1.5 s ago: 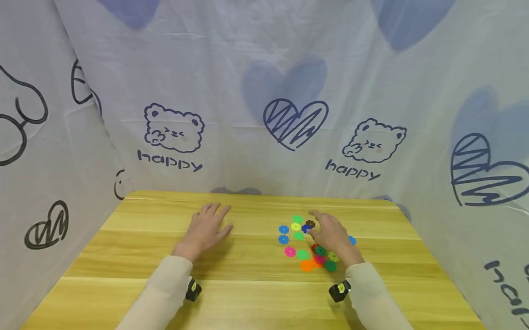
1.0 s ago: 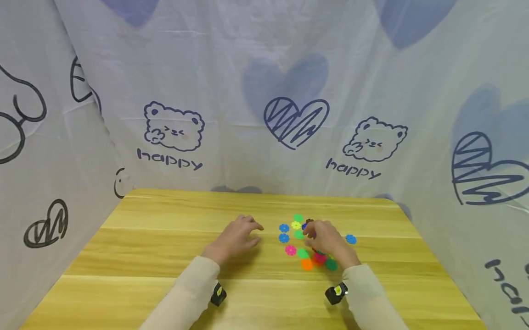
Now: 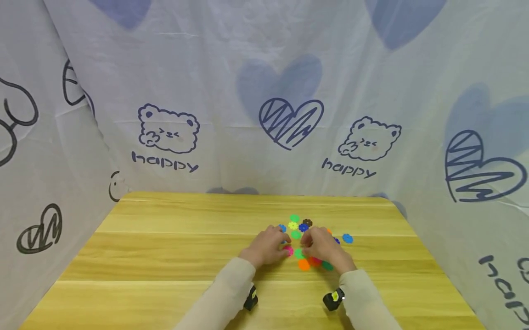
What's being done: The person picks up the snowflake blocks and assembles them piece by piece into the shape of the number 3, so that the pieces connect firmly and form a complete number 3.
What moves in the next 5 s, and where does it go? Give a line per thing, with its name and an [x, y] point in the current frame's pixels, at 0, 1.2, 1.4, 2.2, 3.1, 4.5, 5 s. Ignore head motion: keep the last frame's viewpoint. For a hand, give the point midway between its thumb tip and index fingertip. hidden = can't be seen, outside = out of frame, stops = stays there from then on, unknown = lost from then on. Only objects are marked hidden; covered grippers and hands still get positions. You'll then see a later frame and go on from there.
pink snowflake block: [289, 251] [284, 250] [283, 250] [268, 243] [261, 241] [265, 248] [264, 246]
light green snowflake block: [299, 254] [299, 253] [298, 253] [299, 252] [297, 250] [275, 247] [273, 246]
left hand: [288, 244] [282, 246] [281, 245] [267, 237] [261, 235] [264, 243] [264, 243]
right hand: [298, 244] [295, 248] [295, 247] [296, 247] [293, 241] [272, 239] [271, 238]

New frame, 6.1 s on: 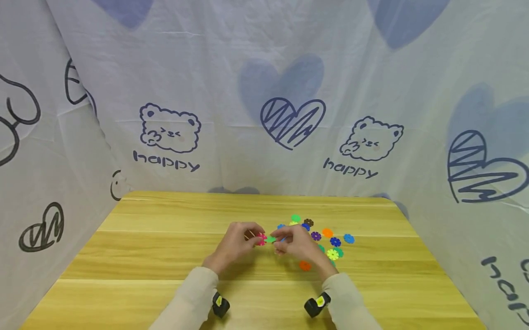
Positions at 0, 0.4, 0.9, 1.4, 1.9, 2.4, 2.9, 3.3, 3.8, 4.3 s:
pink snowflake block: [262, 239] [262, 241] [260, 241] [255, 238] [254, 238] [253, 240] [252, 242] stops
orange snowflake block: [305, 265] [305, 265] [305, 265] [305, 265] [304, 264] [300, 266] [300, 266] [298, 265] [294, 257] [288, 250]
right hand: [270, 236] [270, 236] [271, 239] [285, 245] [299, 258] [300, 260] [298, 261] [295, 255] [289, 248] [283, 241]

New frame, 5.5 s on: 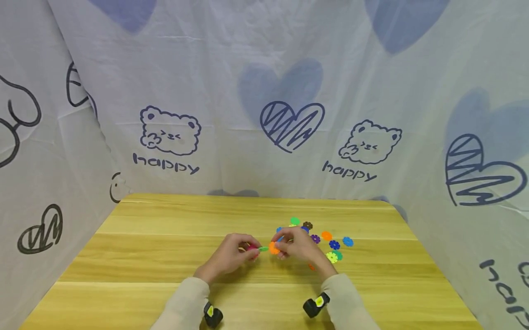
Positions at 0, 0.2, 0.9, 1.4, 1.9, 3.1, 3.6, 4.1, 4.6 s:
pink snowflake block: [252, 247] [252, 247] [253, 248] [254, 248] [252, 246] [262, 253] [260, 260] [258, 263] [249, 265]
light green snowflake block: [264, 248] [263, 249] [264, 251] [264, 251] [262, 248] [267, 245] [265, 252] [262, 254] [253, 256]
orange snowflake block: [274, 248] [273, 249] [274, 250] [273, 250] [271, 248] [273, 238] [269, 241] [266, 244] [258, 246]
right hand: [271, 240] [270, 240] [270, 242] [270, 243] [269, 240] [271, 231] [271, 232] [272, 233] [293, 242]

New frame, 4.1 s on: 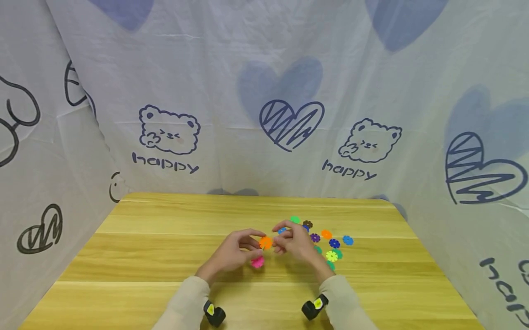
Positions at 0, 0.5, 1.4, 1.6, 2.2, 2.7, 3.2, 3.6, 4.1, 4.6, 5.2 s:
pink snowflake block: [258, 262] [249, 265] [248, 269] [249, 270] [254, 272] [254, 272] [255, 274] stops
light green snowflake block: [262, 253] [253, 255] hidden hidden hidden hidden hidden hidden [264, 266] stops
orange snowflake block: [266, 243] [258, 245] [256, 250] [257, 251] [262, 253] [261, 253] [263, 255] [265, 256] stops
pink snowflake block: hidden [315, 261] [314, 259] [315, 259] [317, 259] [308, 251] [293, 250] [286, 250] [281, 252] [278, 253] [277, 255]
left hand: [264, 240] [257, 243] [255, 247] [255, 248] [260, 249] [260, 250] [261, 250] [263, 252] stops
right hand: [272, 232] [293, 242] [308, 255] [308, 257] [310, 255] [301, 245] [289, 245] [282, 246] [278, 248] [275, 250] [275, 251]

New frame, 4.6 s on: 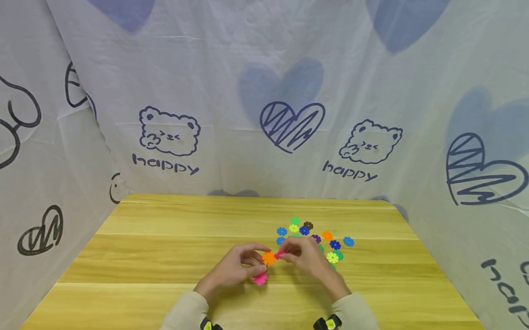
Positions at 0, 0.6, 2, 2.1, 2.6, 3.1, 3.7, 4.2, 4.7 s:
light green snowflake block: [265, 269] [264, 268] [263, 267] [264, 267] [259, 275] stops
orange snowflake block: [269, 258] [268, 259] [267, 257] [267, 257] [264, 265] [259, 262] stops
pink snowflake block: [279, 255] [277, 256] [275, 254] [275, 253] [270, 258] [267, 257] stops
right hand: [276, 251] [276, 253] [273, 248] [274, 248] [270, 253] [290, 246] [318, 247] [324, 251] [324, 254]

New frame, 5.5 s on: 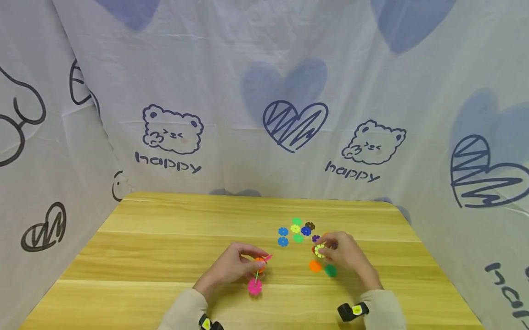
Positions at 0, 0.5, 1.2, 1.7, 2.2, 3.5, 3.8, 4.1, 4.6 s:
pink snowflake block: [267, 258] [268, 260] [270, 261] [270, 263] [272, 265] [268, 269] [269, 267] [269, 263] [269, 263]
yellow snowflake block: [319, 250] [308, 252] [297, 250] [287, 256] [283, 260] [276, 267] [277, 264] [277, 259] [276, 257]
right hand: [313, 244] [302, 244] [293, 243] [283, 246] [279, 251] [273, 257] [274, 254] [276, 250] [276, 249]

